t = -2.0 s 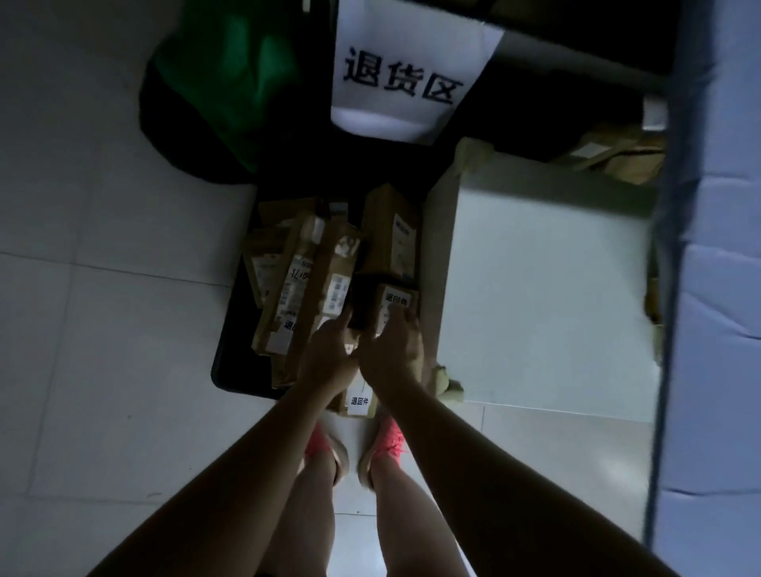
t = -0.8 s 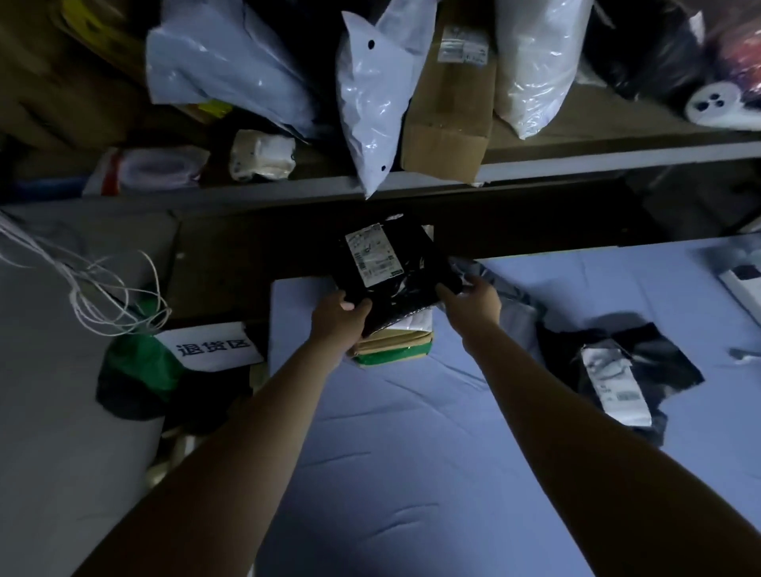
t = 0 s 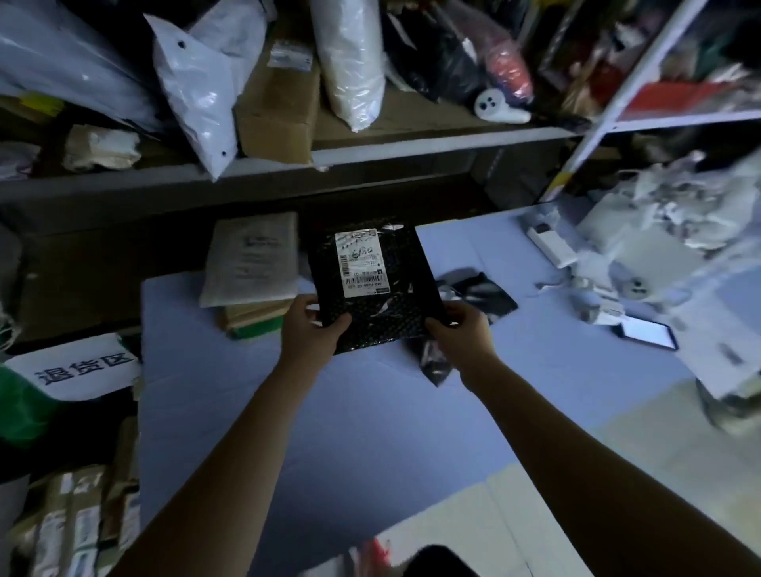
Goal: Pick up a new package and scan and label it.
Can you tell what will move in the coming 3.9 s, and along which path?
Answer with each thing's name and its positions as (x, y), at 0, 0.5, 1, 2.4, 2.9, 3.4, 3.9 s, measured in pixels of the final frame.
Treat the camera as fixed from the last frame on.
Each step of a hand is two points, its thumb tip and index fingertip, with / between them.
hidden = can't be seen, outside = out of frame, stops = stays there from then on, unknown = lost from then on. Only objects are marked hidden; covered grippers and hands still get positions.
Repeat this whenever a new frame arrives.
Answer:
flat black bubble mailer: (376, 285) (545, 343) (562, 349) (594, 338) (573, 343) stops
phone-style handheld scanner: (646, 332) (646, 332) (646, 332) (682, 321) (682, 333) (669, 340) (669, 335)
left hand: (348, 317)/(328, 305) (528, 372)/(509, 356) (560, 370)/(530, 359) (595, 359)/(593, 348) (571, 362)/(550, 357) (625, 315)/(613, 307) (618, 289)/(615, 275)
right hand: (428, 322)/(431, 311) (596, 384)/(591, 370) (645, 368)/(635, 357) (676, 341)/(639, 300) (671, 354)/(640, 312) (651, 357)/(635, 322) (638, 296)/(632, 297)

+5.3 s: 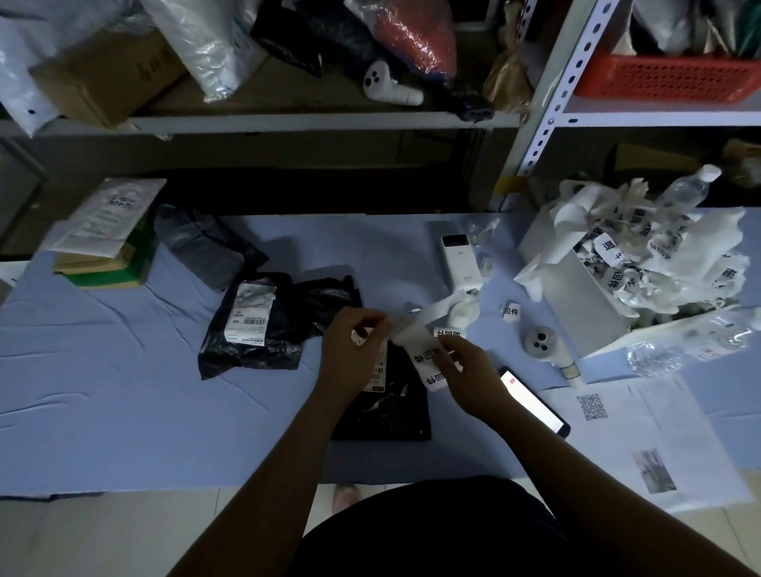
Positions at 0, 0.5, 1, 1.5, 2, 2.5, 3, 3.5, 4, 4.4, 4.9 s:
flat black bubble mailer: (386, 395) (386, 395) (386, 395) (386, 395) (372, 384) (270, 414) outside outside outside (4, 391) outside
strip of white return stickers: (430, 345) (440, 328) stops
white return sticker: (383, 330) (399, 339) (385, 361) (374, 414) (374, 423) (273, 465) outside outside outside outside outside
left hand: (386, 322)/(388, 317) (394, 341)/(396, 299) (369, 362)/(367, 346) (361, 420)/(363, 414) (359, 418)/(325, 396) (236, 466)/(213, 430) outside outside outside outside outside
right hand: (438, 353)/(429, 347) (409, 336)/(406, 315) (393, 365)/(403, 348) (387, 416)/(386, 415) (396, 415)/(420, 390) (304, 454)/(325, 409) outside outside outside (13, 413)/(35, 394) outside

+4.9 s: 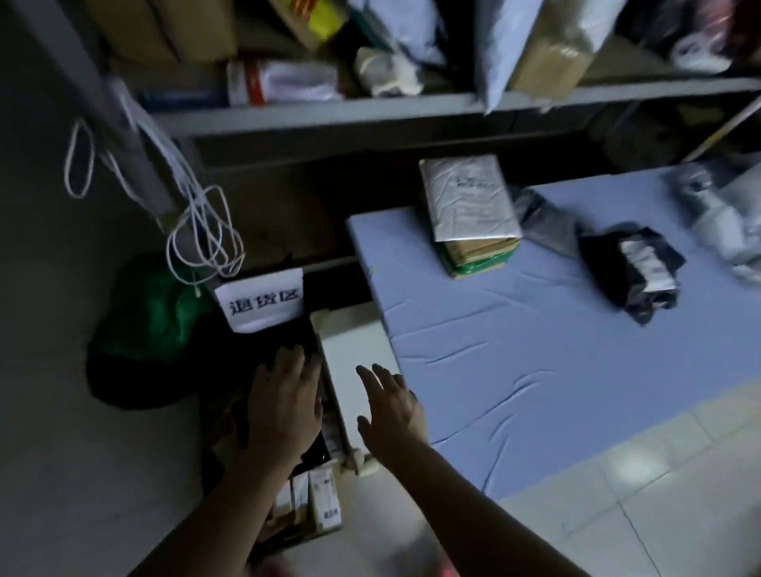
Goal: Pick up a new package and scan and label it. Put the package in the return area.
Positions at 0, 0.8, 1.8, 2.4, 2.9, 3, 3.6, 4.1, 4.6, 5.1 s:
crumpled black plastic package: (636, 271) (636, 271) (745, 277) outside outside outside outside outside outside outside
white return sticker: (345, 463) (552, 489) hidden hidden hidden hidden hidden hidden hidden hidden
left hand: (317, 397)/(313, 357) (690, 342)/(664, 310) outside/(757, 292) outside outside outside outside outside outside outside
right hand: (362, 412)/(361, 362) (749, 353)/(746, 324) outside outside outside outside outside outside outside outside

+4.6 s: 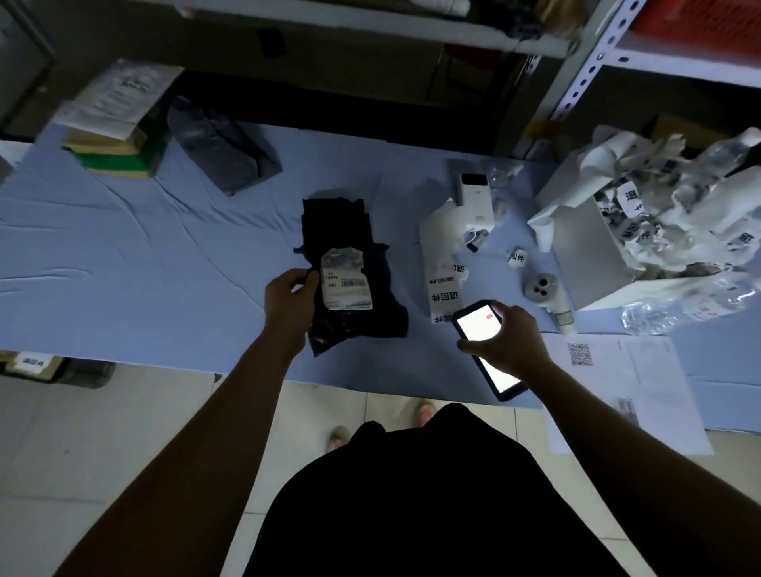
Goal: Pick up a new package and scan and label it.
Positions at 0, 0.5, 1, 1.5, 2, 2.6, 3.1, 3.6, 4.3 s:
crumpled black plastic package: (351, 292) (376, 290) (362, 292) (362, 292) (362, 292) (362, 292) (362, 292) (362, 292) (361, 300)
phone-style handheld scanner: (493, 349) (499, 338) (507, 332) stops
strip of white return stickers: (441, 264) (441, 264) (440, 275) (443, 272) (427, 260) (421, 274) (437, 267) stops
white return sticker: hidden hidden hidden hidden hidden (386, 246) (355, 249) (354, 299) (357, 317)
left hand: (315, 274)/(321, 280) (355, 273)/(346, 256) (452, 292)/(443, 276) (442, 275)/(442, 275) (431, 270)/(430, 282) (377, 244)/(376, 259) (345, 249)/(349, 229) (346, 295)/(342, 282) (329, 312)/(318, 307)
right hand: (458, 345)/(480, 311) (471, 333)/(496, 308) (453, 295)/(457, 279) (458, 284)/(449, 253) (439, 272)/(443, 245) (429, 285)/(438, 265) (368, 248)/(369, 242) (362, 302)/(374, 293) (393, 310)/(408, 297)

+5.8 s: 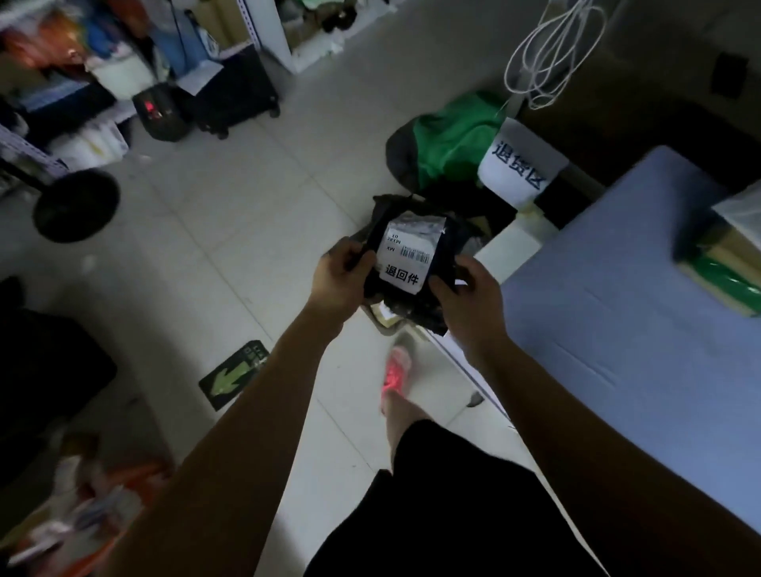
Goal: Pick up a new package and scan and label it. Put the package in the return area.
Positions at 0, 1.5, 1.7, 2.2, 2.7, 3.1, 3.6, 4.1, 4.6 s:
crumpled black plastic package: (411, 259) (431, 224) (433, 230) (433, 230) (433, 230) (433, 230) hidden hidden hidden
white return sticker: (402, 275) (422, 232) (419, 217) hidden hidden hidden hidden hidden hidden
left hand: (367, 259)/(363, 268) (408, 215)/(411, 209) (404, 185)/(421, 172) (521, 136)/(551, 122) outside outside outside outside outside
right hand: (434, 281)/(442, 265) (434, 251)/(450, 245) (436, 233)/(453, 229) (571, 229)/(631, 205) outside outside outside outside outside

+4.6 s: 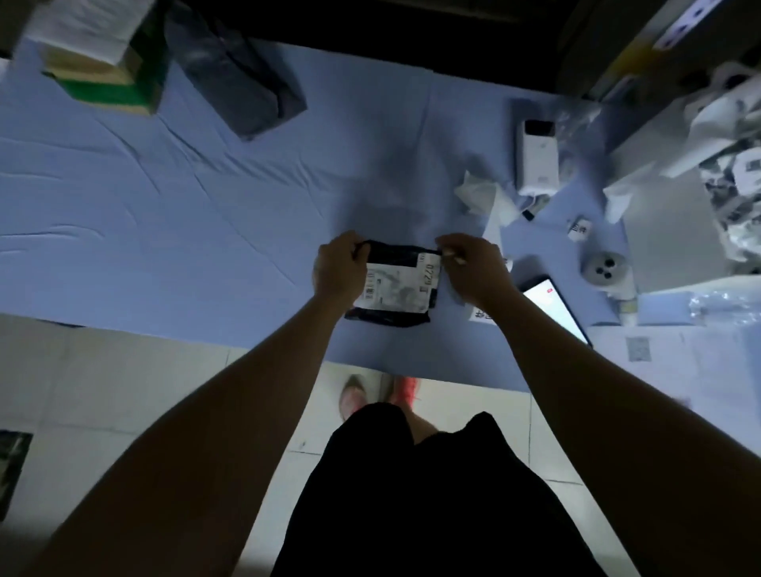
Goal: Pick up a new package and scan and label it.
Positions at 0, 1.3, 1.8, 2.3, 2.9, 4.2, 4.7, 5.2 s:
small black plastic package: (396, 283) (402, 287) (399, 278) (392, 265) (381, 267) stops
phone-style handheld scanner: (554, 313) (567, 311) (481, 336) (492, 341) (563, 327) (581, 327) stops
strip of white return stickers: (491, 232) (491, 232) (491, 232) (491, 232) (492, 264) (539, 228) (526, 238) (510, 237)
white return sticker: hidden hidden hidden hidden hidden hidden (493, 220) (409, 238)
left hand: (364, 246)/(363, 250) (363, 335)/(343, 316) (364, 272)/(365, 285) (357, 259)/(358, 261) (494, 304)/(471, 309) (537, 232)/(528, 236) (481, 210)/(471, 186) (389, 223)/(390, 191)
right hand: (453, 256)/(439, 246) (533, 310)/(571, 272) (454, 359)/(470, 284) (466, 363)/(486, 287) (531, 323)/(566, 291) (545, 243)/(534, 244) (529, 258)/(551, 240) (429, 237)/(434, 220)

